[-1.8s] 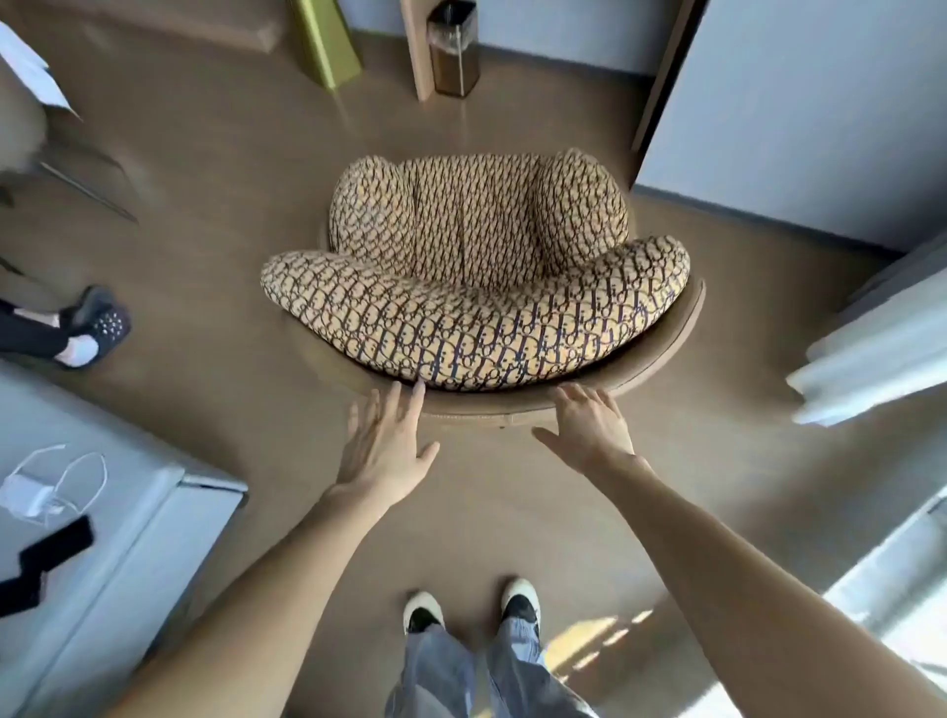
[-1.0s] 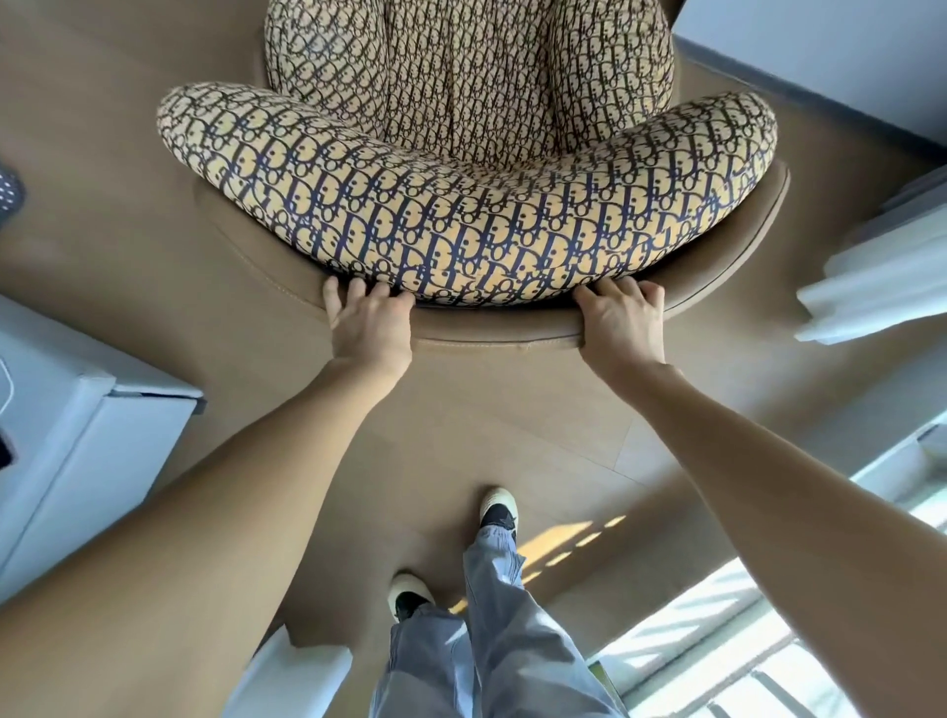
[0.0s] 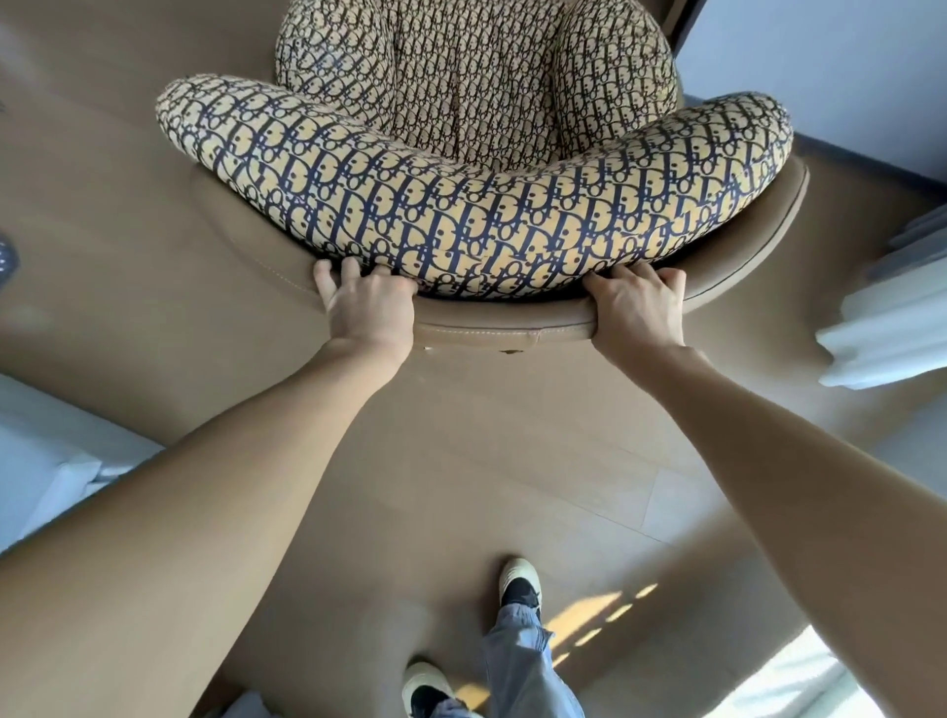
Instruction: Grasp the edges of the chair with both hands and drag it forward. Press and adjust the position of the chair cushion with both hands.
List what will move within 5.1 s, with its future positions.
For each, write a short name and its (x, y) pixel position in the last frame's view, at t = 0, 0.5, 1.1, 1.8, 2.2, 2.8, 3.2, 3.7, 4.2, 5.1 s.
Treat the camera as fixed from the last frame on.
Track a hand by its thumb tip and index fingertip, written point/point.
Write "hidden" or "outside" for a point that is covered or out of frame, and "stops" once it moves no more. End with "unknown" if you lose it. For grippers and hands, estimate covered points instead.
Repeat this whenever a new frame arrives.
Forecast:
tan armchair with patterned cushion: (481, 175) (481, 89) (481, 7) outside outside outside outside outside outside outside
left hand: (382, 302)/(408, 291) (383, 191)/(410, 179) (392, 74)/(417, 68) outside outside outside outside outside outside outside
right hand: (617, 310)/(599, 300) (599, 191)/(582, 186) (588, 77)/(571, 77) outside outside outside outside outside outside outside

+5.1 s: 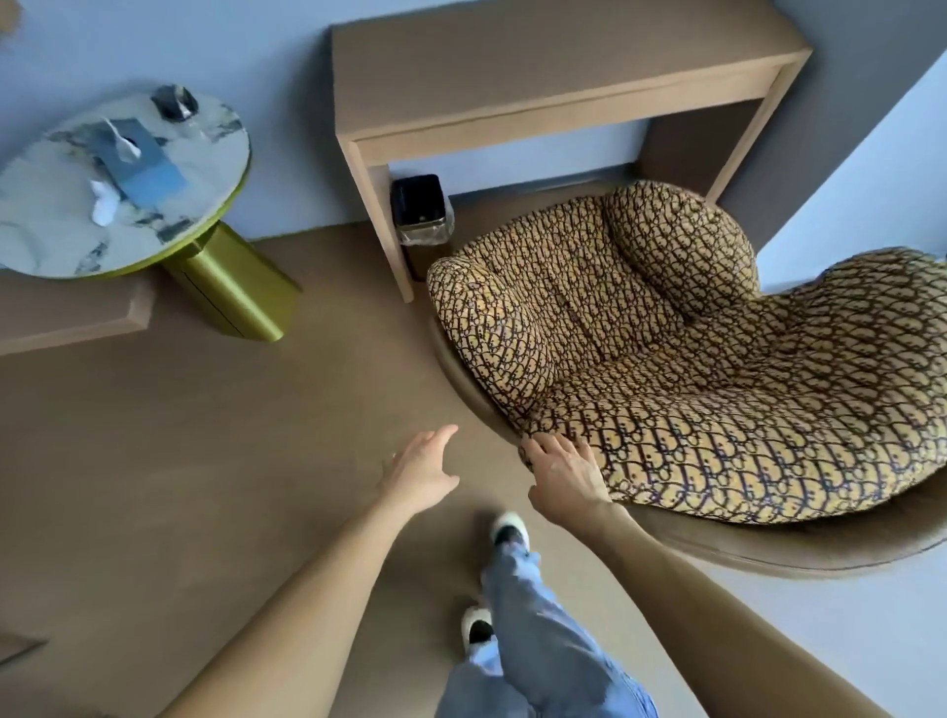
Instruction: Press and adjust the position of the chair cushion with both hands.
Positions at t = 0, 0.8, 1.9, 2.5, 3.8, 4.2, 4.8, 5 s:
tan armchair with patterned cushion: (681, 370) (681, 370) (612, 362) (618, 359) (681, 363) (672, 350) (678, 358) (678, 358)
left hand: (453, 475)/(454, 425) (413, 359)/(430, 340) (468, 338)/(485, 316) (472, 315)/(490, 294) (518, 315)/(537, 295) (509, 276)/(547, 259) (678, 367)/(724, 329) (757, 413)/(796, 365)
right hand: (538, 488)/(526, 446) (450, 393)/(457, 382) (483, 362)/(511, 359) (478, 338)/(508, 336) (525, 332)/(556, 331) (534, 319)/(564, 304) (711, 422)/(757, 405) (813, 458)/(859, 435)

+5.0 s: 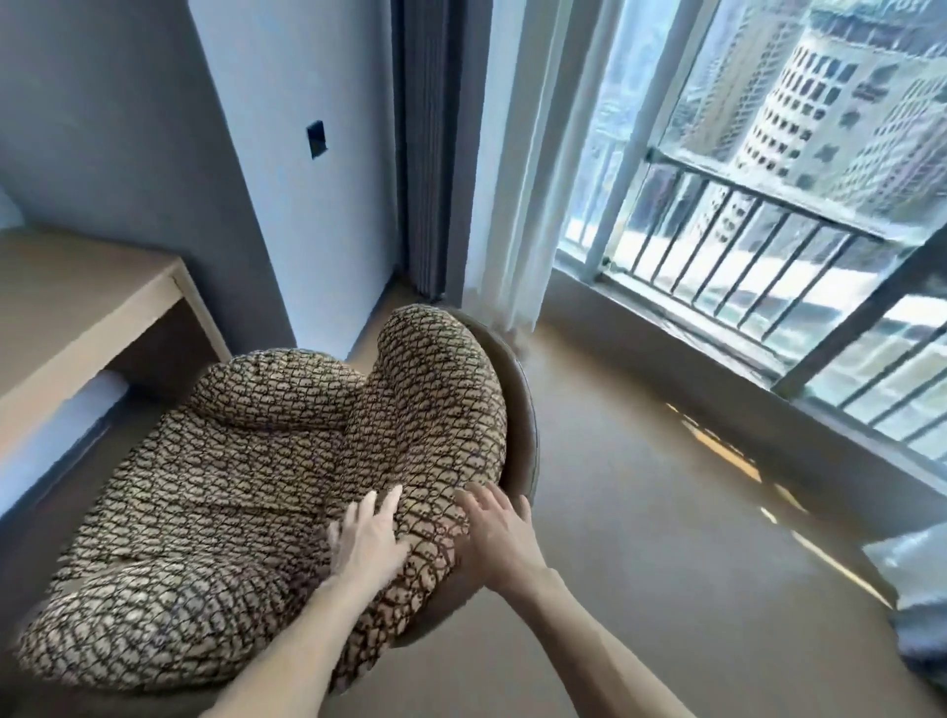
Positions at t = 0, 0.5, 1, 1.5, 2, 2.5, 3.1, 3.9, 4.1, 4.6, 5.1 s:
tan armchair with patterned cushion: (333, 489) (333, 489) (333, 489) (333, 489) (354, 486) (367, 480) (336, 466) (265, 434) (255, 429) (285, 411) (322, 379)
left hand: (411, 534)/(393, 480) (490, 410)/(452, 402) (480, 390)/(444, 391) (494, 428)/(469, 433) (493, 439)/(464, 462) (489, 441)/(455, 455) (435, 432)/(403, 448) (323, 416)/(285, 430) (306, 419)/(268, 432) (312, 426)/(274, 439) (403, 432)/(353, 439)
right hand: (458, 532)/(456, 489) (519, 437)/(506, 411) (484, 387)/(459, 375) (513, 387)/(478, 379) (513, 418)/(479, 402) (497, 407)/(467, 396) (446, 396)/(418, 388) (343, 387)/(314, 379) (329, 387)/(299, 380) (335, 390)/(306, 382) (408, 407)/(371, 379)

